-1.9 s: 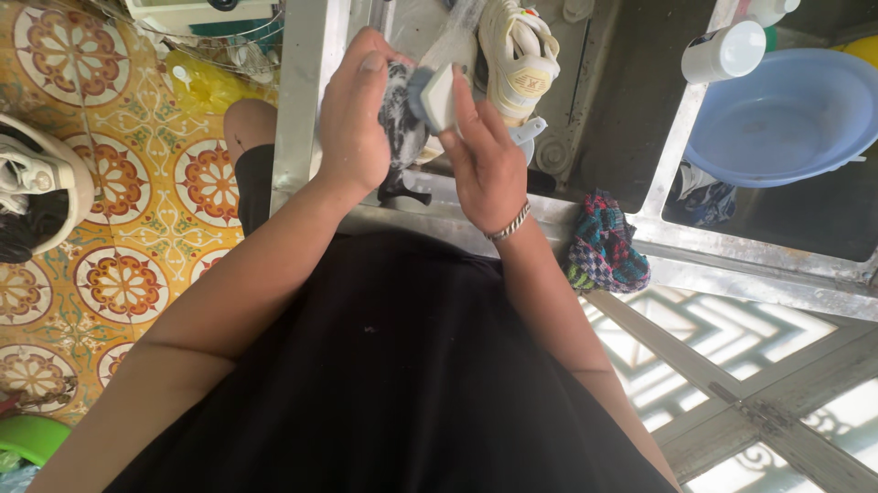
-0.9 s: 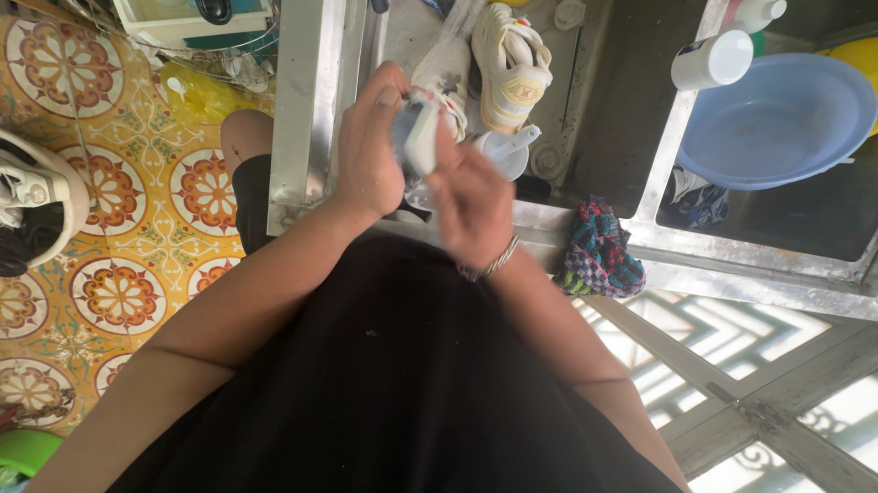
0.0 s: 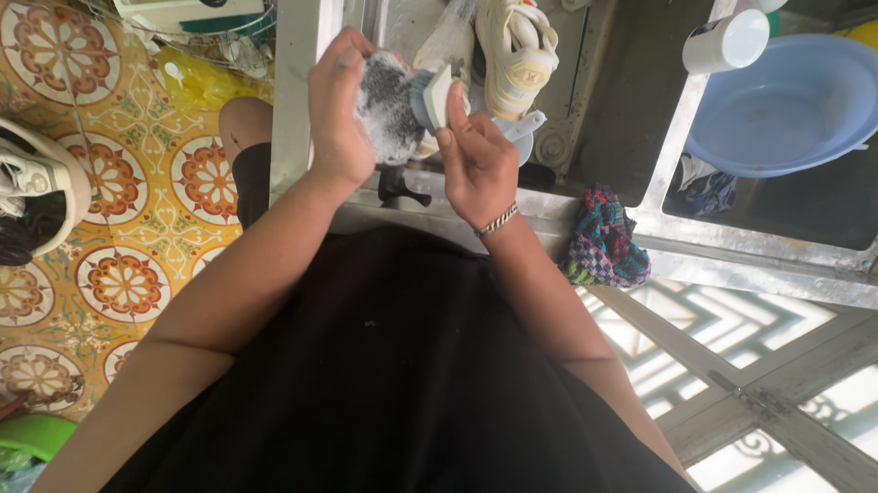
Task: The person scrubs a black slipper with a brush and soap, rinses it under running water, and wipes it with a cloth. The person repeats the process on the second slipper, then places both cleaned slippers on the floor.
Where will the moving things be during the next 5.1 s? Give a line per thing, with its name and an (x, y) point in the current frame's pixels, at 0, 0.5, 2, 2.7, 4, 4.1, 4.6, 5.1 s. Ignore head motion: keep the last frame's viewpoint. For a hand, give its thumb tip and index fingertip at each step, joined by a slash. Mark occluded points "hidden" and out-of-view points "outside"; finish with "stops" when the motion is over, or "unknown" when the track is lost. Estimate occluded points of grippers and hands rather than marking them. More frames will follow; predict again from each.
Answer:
black slipper: (388, 110) (370, 103) (372, 109) (400, 122) (436, 137) (440, 140) (446, 133) (436, 141)
white scrub brush with blue bristles: (435, 99) (418, 124) (399, 150) (428, 158) (458, 163) (473, 147) (460, 132) (472, 153)
left hand: (348, 58)/(376, 75) (322, 53)/(360, 74) (327, 62)/(360, 73) (359, 83)/(391, 93) (410, 100)/(440, 109) (414, 99)/(446, 105) (441, 122)/(446, 113) (417, 97)/(439, 110)
right hand: (433, 150)/(431, 114) (428, 167)/(430, 141) (424, 175)/(423, 137) (436, 183)/(442, 141) (466, 175)/(476, 132) (471, 174)/(479, 130) (476, 175)/(485, 133) (472, 169)/(480, 127)

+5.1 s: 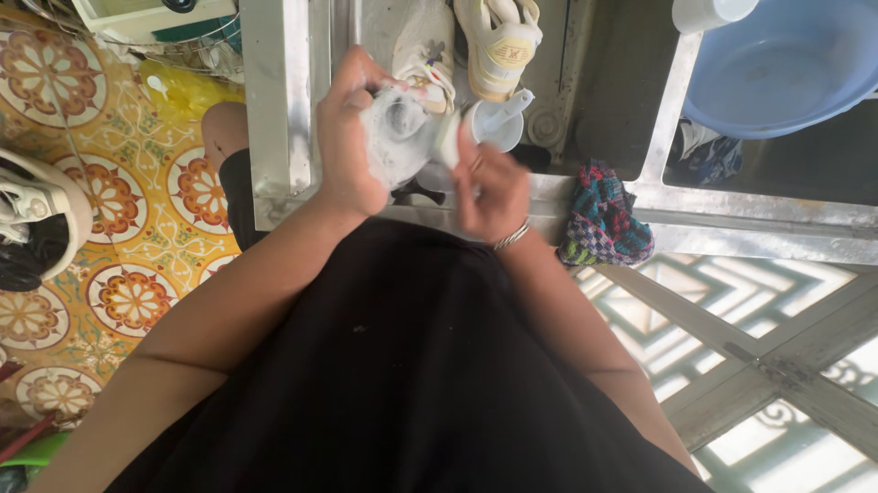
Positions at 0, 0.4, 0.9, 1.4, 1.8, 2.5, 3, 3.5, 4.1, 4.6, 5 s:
black slipper: (398, 133) (401, 129) (386, 113) (388, 119) (431, 124) (401, 93) (378, 139) (383, 143) (409, 122) (416, 133) (415, 128)
white scrub brush with blue bristles: (446, 140) (447, 120) (404, 160) (504, 83) hidden hidden hidden hidden hidden hidden hidden
pale blue oval brush with handle: (501, 114) (501, 114) (501, 114) (501, 114) (501, 114) (501, 114) (491, 117) (473, 116) (483, 101) (420, 122) (455, 119)
left hand: (367, 88)/(401, 98) (357, 86)/(395, 93) (351, 65)/(384, 75) (342, 62)/(387, 62) (456, 175)/(441, 68) (398, 141)/(394, 68) (377, 159)/(368, 97) (381, 169)/(372, 132) (391, 164)/(387, 121) (410, 166)/(409, 144) (412, 163)/(417, 128)
right hand: (448, 157)/(451, 111) (446, 161)/(450, 116) (431, 170)/(430, 129) (507, 109)/(514, 79) (499, 138)/(499, 130) (486, 133)/(481, 133) (511, 103)/(518, 75) (504, 136)/(504, 125) (524, 153)/(536, 99) (459, 164)/(451, 119) (474, 159)/(475, 115)

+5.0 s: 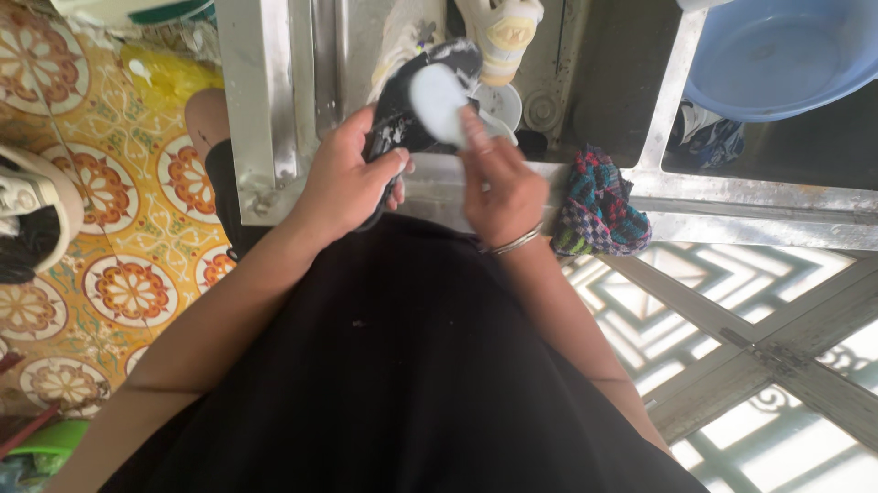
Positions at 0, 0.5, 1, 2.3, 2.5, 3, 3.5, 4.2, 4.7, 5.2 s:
black slipper: (407, 115) (396, 80) (366, 61) (289, 65) (320, 52) (391, 106) (391, 112) (395, 96) (391, 76) (416, 23)
pale blue oval brush with handle: (443, 105) (409, 122) (393, 81) (370, 150) (355, 125) (457, 20) (448, 77) (518, 89) (523, 100) (523, 100)
left hand: (405, 152)/(409, 115) (385, 128)/(380, 67) (333, 118)/(346, 26) (208, 45)/outside (258, 48)/(330, 22) (389, 121)/(380, 75) (392, 129)/(387, 102) (367, 97)/(400, 110) (368, 54)/(390, 74) (398, 0)/outside
right hand: (468, 148)/(469, 102) (447, 169)/(449, 124) (416, 137)/(423, 83) (395, 178)/(383, 133) (397, 181)/(385, 139) (482, 100)/(482, 53) (477, 111)/(470, 66) (522, 116)/(533, 85) (408, 160)/(421, 105) (409, 40)/(417, 24)

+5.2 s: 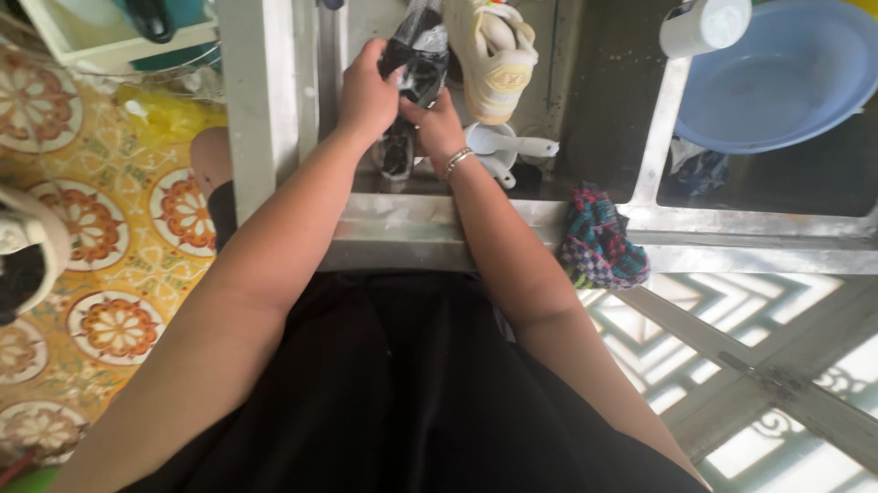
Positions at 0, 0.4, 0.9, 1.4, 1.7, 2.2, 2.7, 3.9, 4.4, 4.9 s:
black slipper: (413, 82) (410, 62) (414, 56) (415, 67) (420, 47) (434, 23) (425, 28) (428, 107) (378, 124) (379, 134)
multicolored checkered cloth: (601, 241) (601, 241) (601, 241) (601, 241) (601, 241) (601, 241) (601, 241) (601, 241) (593, 253) (428, 83)
left hand: (396, 63)/(389, 43) (394, 34)/(391, 24) (404, 43)/outside (400, 49)/(389, 23) (418, 50)/outside (407, 10)/(396, 18) (407, 40)/(422, 58) (421, 154)/(432, 120) (389, 187)/(391, 132) (360, 186)/(361, 116)
right hand: (406, 98)/(414, 82) (423, 64)/(414, 64) (427, 49)/(420, 51) (427, 46)/(427, 38) (427, 49)/(439, 24) (457, 22)/(472, 8) (441, 25)/(463, 4) (463, 117)/(521, 56) (592, 263)/(606, 254) (389, 122)/(399, 105)

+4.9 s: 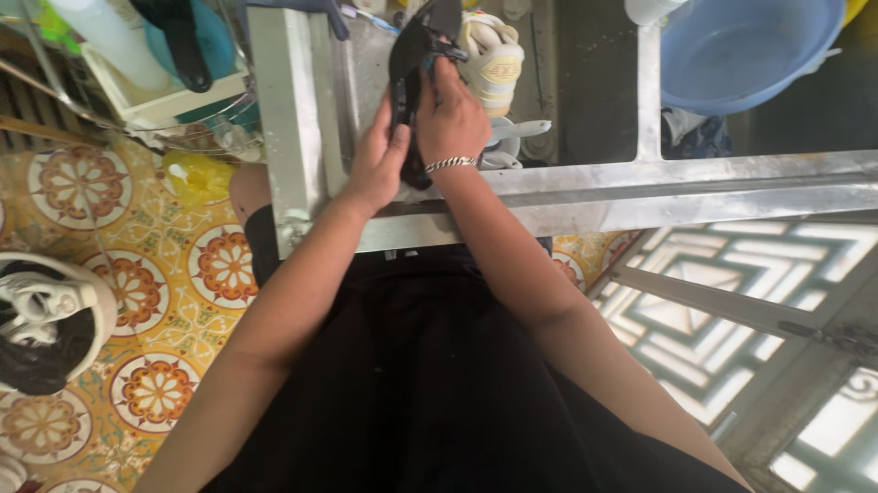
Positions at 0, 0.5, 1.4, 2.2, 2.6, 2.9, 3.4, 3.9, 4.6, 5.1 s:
black slipper: (416, 75) (382, 64) (398, 60) (389, 51) (376, 54) (368, 47) (406, 58) (436, 85) (425, 86) (387, 71)
multicolored checkered cloth: (439, 68) (394, 119) (452, 133) (465, 73) (415, 53) (406, 65) (496, 150) (483, 48) (493, 80) (408, 131)
left hand: (406, 118)/(397, 70) (341, 103)/(382, 46) (386, 104)/(377, 53) (377, 100)/(371, 54) (377, 101)/(366, 55) (361, 112)/(372, 58) (357, 85)/(400, 56) (423, 137)/(431, 86) (388, 91)/(434, 89) (301, 97)/(365, 72)
right hand: (419, 76)/(426, 59) (385, 151)/(369, 112) (446, 130)/(467, 88) (439, 96)/(470, 65) (394, 80)/(404, 37) (384, 114)/(379, 67) (535, 122)/(513, 111) (467, 93)/(473, 57) (452, 138)/(449, 91) (398, 212)/(391, 184)

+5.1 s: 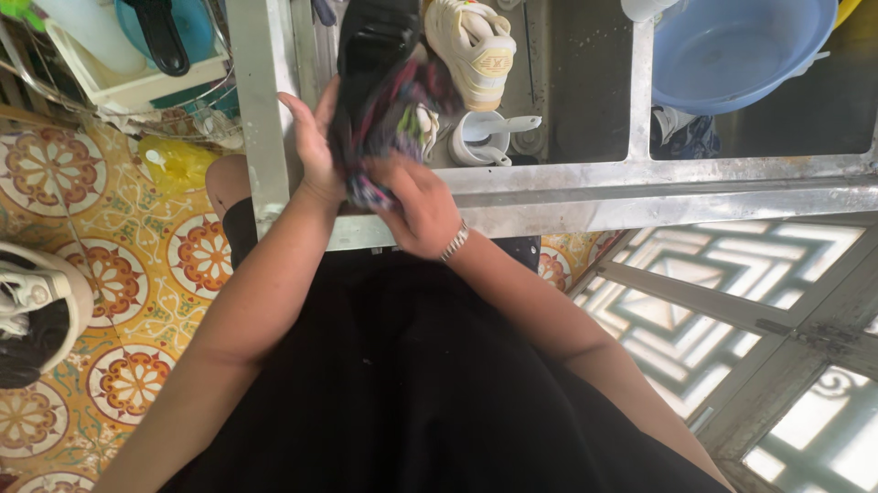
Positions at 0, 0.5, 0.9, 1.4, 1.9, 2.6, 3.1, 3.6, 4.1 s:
black slipper: (368, 71) (438, 74) (588, 162) (366, 113) outside (88, 14) (79, 18) stops
multicolored checkered cloth: (395, 126) (405, 218) (405, 218) (405, 218) (357, 217) (413, 197) (400, 187) (529, 137) (603, 140)
cream sneaker: (424, 130) (424, 130) (424, 130) (424, 130) (424, 130) (424, 130) (424, 130) (424, 130) (382, 86)
left hand: (277, 90)/(349, 62) (389, 153)/(406, 91) (519, 259)/(517, 174) (379, 219)/(358, 171) (139, 81)/(76, 60) (143, 83)/(86, 68) (152, 93)/(90, 72) (151, 142)/(117, 133) (385, 114)/(380, 96)
right hand: (383, 213)/(376, 184) (454, 242)/(481, 174) (502, 188)/(527, 163) (413, 231)/(431, 157) (386, 237)/(370, 187) (433, 186)/(415, 169) (425, 186)/(420, 175) (582, 156)/(594, 140) (666, 150)/(700, 139)

